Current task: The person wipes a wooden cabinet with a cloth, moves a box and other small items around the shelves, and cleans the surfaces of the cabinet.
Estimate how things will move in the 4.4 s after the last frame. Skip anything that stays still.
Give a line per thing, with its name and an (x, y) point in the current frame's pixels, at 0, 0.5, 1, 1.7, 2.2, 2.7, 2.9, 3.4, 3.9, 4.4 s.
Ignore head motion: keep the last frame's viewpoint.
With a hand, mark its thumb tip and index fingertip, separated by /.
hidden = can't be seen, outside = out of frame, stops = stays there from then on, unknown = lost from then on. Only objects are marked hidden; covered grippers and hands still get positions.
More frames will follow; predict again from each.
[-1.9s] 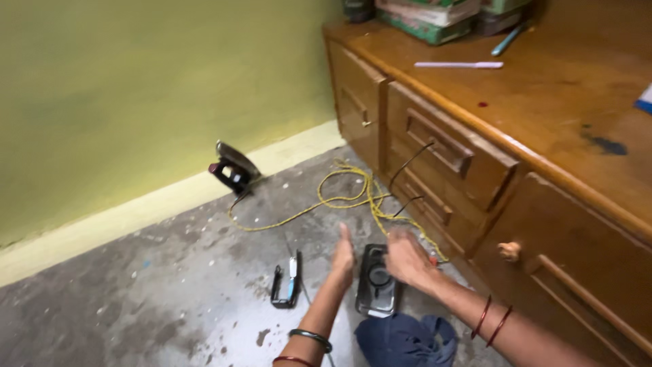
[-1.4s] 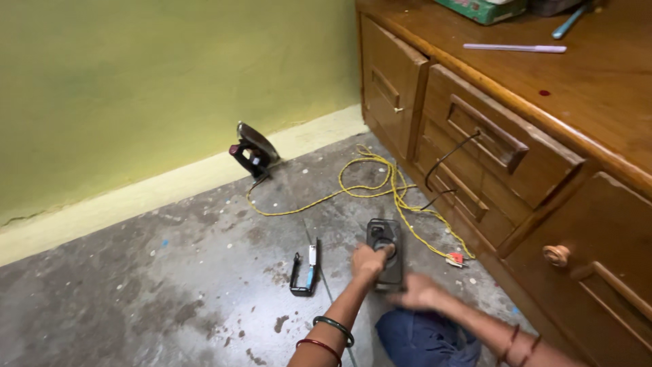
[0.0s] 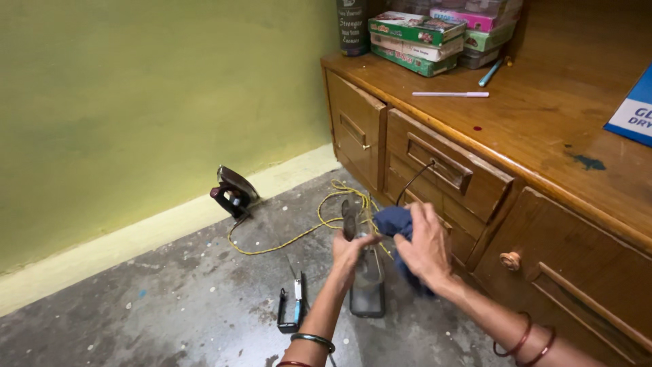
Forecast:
dark blue cloth: (401, 240) (432, 287) (434, 302) stops
clear phone cases with white ring: (357, 229) (369, 251) (381, 238) (413, 211) (406, 206) (472, 173) (648, 89) outside outside outside
left hand: (374, 237)/(358, 228) (372, 271)/(349, 224) (373, 224)/(365, 219) (393, 205)/(405, 207) (380, 202)/(399, 198) (430, 176)/(452, 165) (538, 117)/(567, 108) outside (623, 85)/(645, 83) outside
right hand: (399, 237)/(405, 211) (410, 252)/(415, 221) (403, 220)/(392, 224) (414, 194)/(431, 179) (398, 224)/(419, 178) (452, 201)/(469, 135) (575, 142)/(618, 49) outside outside outside

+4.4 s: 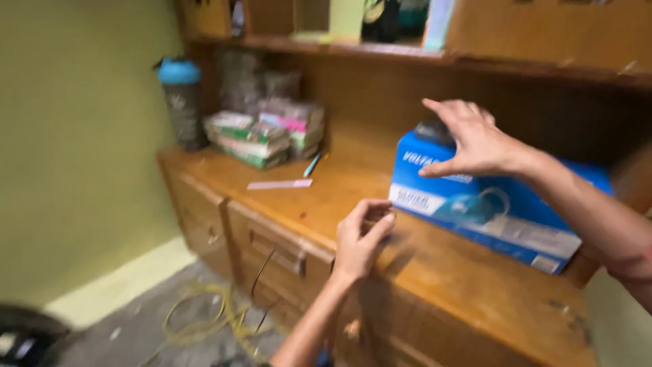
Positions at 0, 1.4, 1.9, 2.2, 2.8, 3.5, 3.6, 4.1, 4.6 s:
grey phone case with blue ring: hidden (224, 366) (364, 216) (473, 138) (461, 136) (461, 137) (461, 137) (501, 153) (501, 153)
black-rimmed clear phone case: hidden outside (317, 211) (411, 202) (408, 191) (413, 194) (415, 195) (429, 172) (466, 121)
left hand: (393, 218)/(388, 202) (209, 359)/outside (311, 200)/(310, 198) (392, 195)/(384, 195) (391, 189)/(380, 191) (396, 192)/(385, 192) (398, 192)/(387, 192) (418, 181)/(404, 176) (418, 181)/(404, 171)
right hand: (429, 174)/(432, 99) outside/(233, 352) (379, 257)/(377, 195) (483, 172)/(481, 126) (471, 155)/(470, 113) (474, 155)/(474, 119) (475, 155)/(470, 116) (442, 215)/(429, 155) (478, 145)/(473, 109)

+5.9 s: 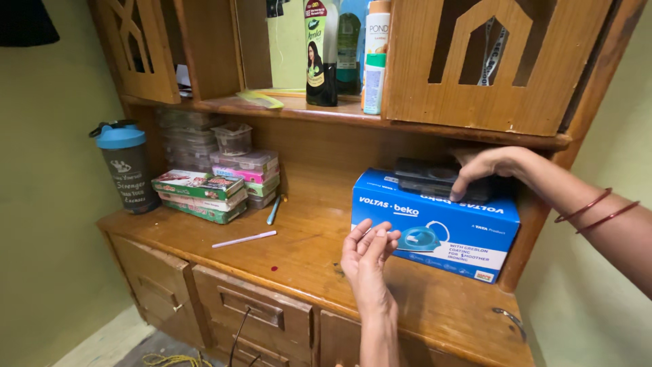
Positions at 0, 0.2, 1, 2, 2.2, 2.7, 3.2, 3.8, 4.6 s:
left hand: (380, 231)/(368, 220) (386, 233)/(373, 223) (387, 233)/(374, 224) (387, 235)/(376, 227) (386, 235)/(375, 227) (386, 237)/(376, 228) (387, 238)/(378, 228) stops
right hand: (455, 200)/(460, 197) (459, 199)/(464, 197) (459, 199)/(460, 163) (450, 188)/(462, 184) (453, 191)/(463, 189) (452, 194)/(461, 187) (454, 196)/(462, 183) (444, 195)/(448, 163) (446, 193)/(447, 146)

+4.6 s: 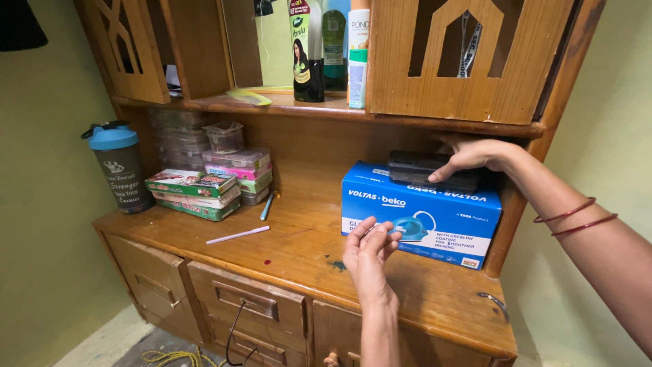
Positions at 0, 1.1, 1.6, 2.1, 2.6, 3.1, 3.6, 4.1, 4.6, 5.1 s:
black-rimmed clear phone case: (431, 163) (430, 161) (430, 160) (427, 150) (402, 211) (440, 151) (430, 163) (429, 161) (437, 162) (436, 163)
left hand: (380, 226)/(372, 218) (379, 228)/(371, 220) (379, 228)/(371, 220) (380, 228)/(372, 220) (377, 220)/(369, 212) (389, 227)/(379, 211) (387, 225)/(386, 217) (389, 227)/(387, 219) (380, 225)/(384, 219) (375, 227)/(383, 222)
right hand: (435, 184)/(436, 138) (433, 179)/(441, 170) (437, 178)/(444, 178) (433, 173)/(446, 161) (437, 210)/(420, 187) (459, 171)/(451, 164) (446, 170)/(440, 161) (438, 171)/(436, 165) (486, 167)/(460, 151) (460, 173)/(452, 163)

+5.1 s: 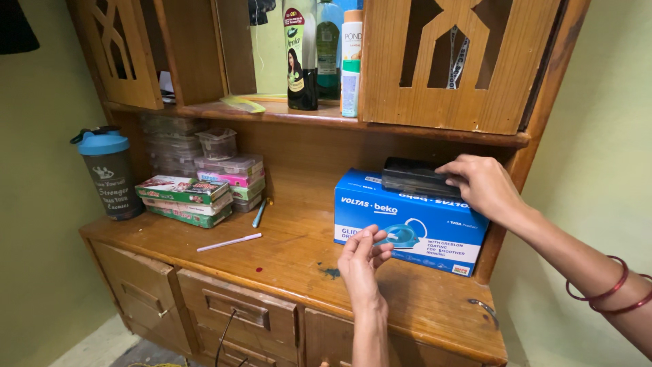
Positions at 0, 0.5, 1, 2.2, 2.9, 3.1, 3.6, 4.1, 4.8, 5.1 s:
black-rimmed clear phone case: (424, 170) (409, 168) (417, 210) stops
left hand: (366, 233)/(373, 228) (354, 231)/(362, 227) (274, 253)/(305, 263) outside outside outside outside outside outside outside
right hand: (448, 180)/(439, 170) (425, 185)/(419, 169) (289, 307)/(274, 267) outside outside outside outside outside outside outside

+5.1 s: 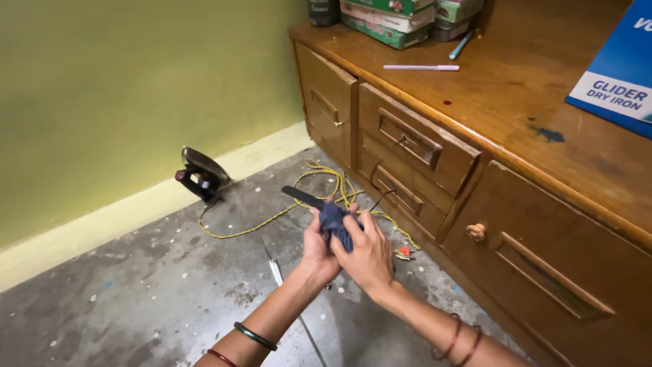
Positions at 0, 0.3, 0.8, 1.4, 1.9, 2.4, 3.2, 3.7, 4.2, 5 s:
dark blue cloth: (335, 223) (368, 250) (455, 308) (447, 304) (447, 304) (447, 304) (447, 304) (447, 304) (411, 307) (400, 312)
black smartwatch: (314, 202) (338, 275) (367, 266) (498, 204) (631, 172) (626, 164) (635, 143) stops
silver nail clipper: (276, 272) (276, 272) (276, 272) (276, 272) (276, 272) (276, 272) (276, 272) (276, 272) (276, 272) (336, 271)
left hand: (322, 208)/(347, 203) (355, 256)/(364, 254) (358, 280)/(365, 277) (474, 191)/(471, 196) (613, 126)/(594, 122) (626, 139)/(608, 122) (636, 106)/(637, 133) (388, 218)/(391, 235) (326, 283)/(333, 278) (343, 282)/(340, 269)
right hand: (336, 242)/(346, 225) (380, 253)/(366, 215) (429, 297)/(411, 247) (574, 230)/(570, 239) outside outside outside (426, 273)/(410, 242) (400, 303)/(393, 276) (390, 304)/(388, 279)

